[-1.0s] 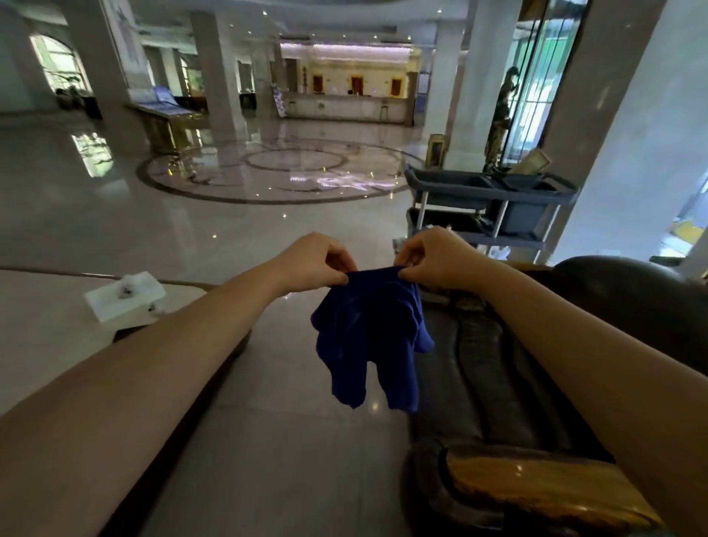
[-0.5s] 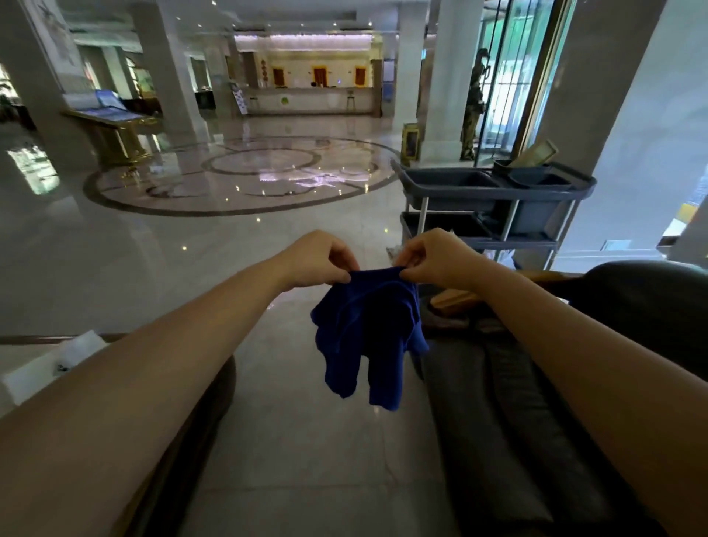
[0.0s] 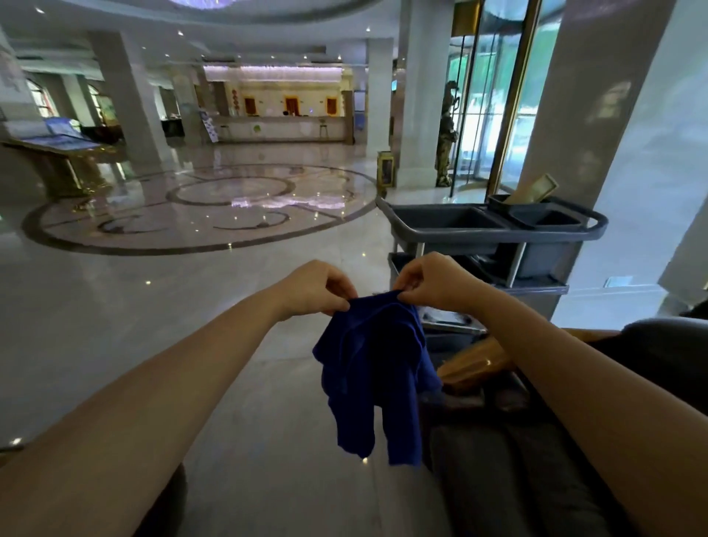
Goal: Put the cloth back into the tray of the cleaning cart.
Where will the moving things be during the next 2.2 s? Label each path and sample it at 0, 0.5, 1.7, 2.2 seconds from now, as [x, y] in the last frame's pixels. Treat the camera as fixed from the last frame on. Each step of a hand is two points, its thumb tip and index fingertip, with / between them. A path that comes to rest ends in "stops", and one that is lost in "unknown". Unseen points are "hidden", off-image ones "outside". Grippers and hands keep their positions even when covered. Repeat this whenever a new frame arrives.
dark blue cloth: [376, 368] [348, 232] [422, 168] [427, 200]
left hand: [347, 306]/[357, 301] [338, 209]/[344, 205] [420, 152]/[423, 151] [430, 191]/[432, 191]
right hand: [398, 297]/[392, 297] [367, 206]/[364, 204] [437, 153]/[436, 154] [439, 197]/[439, 196]

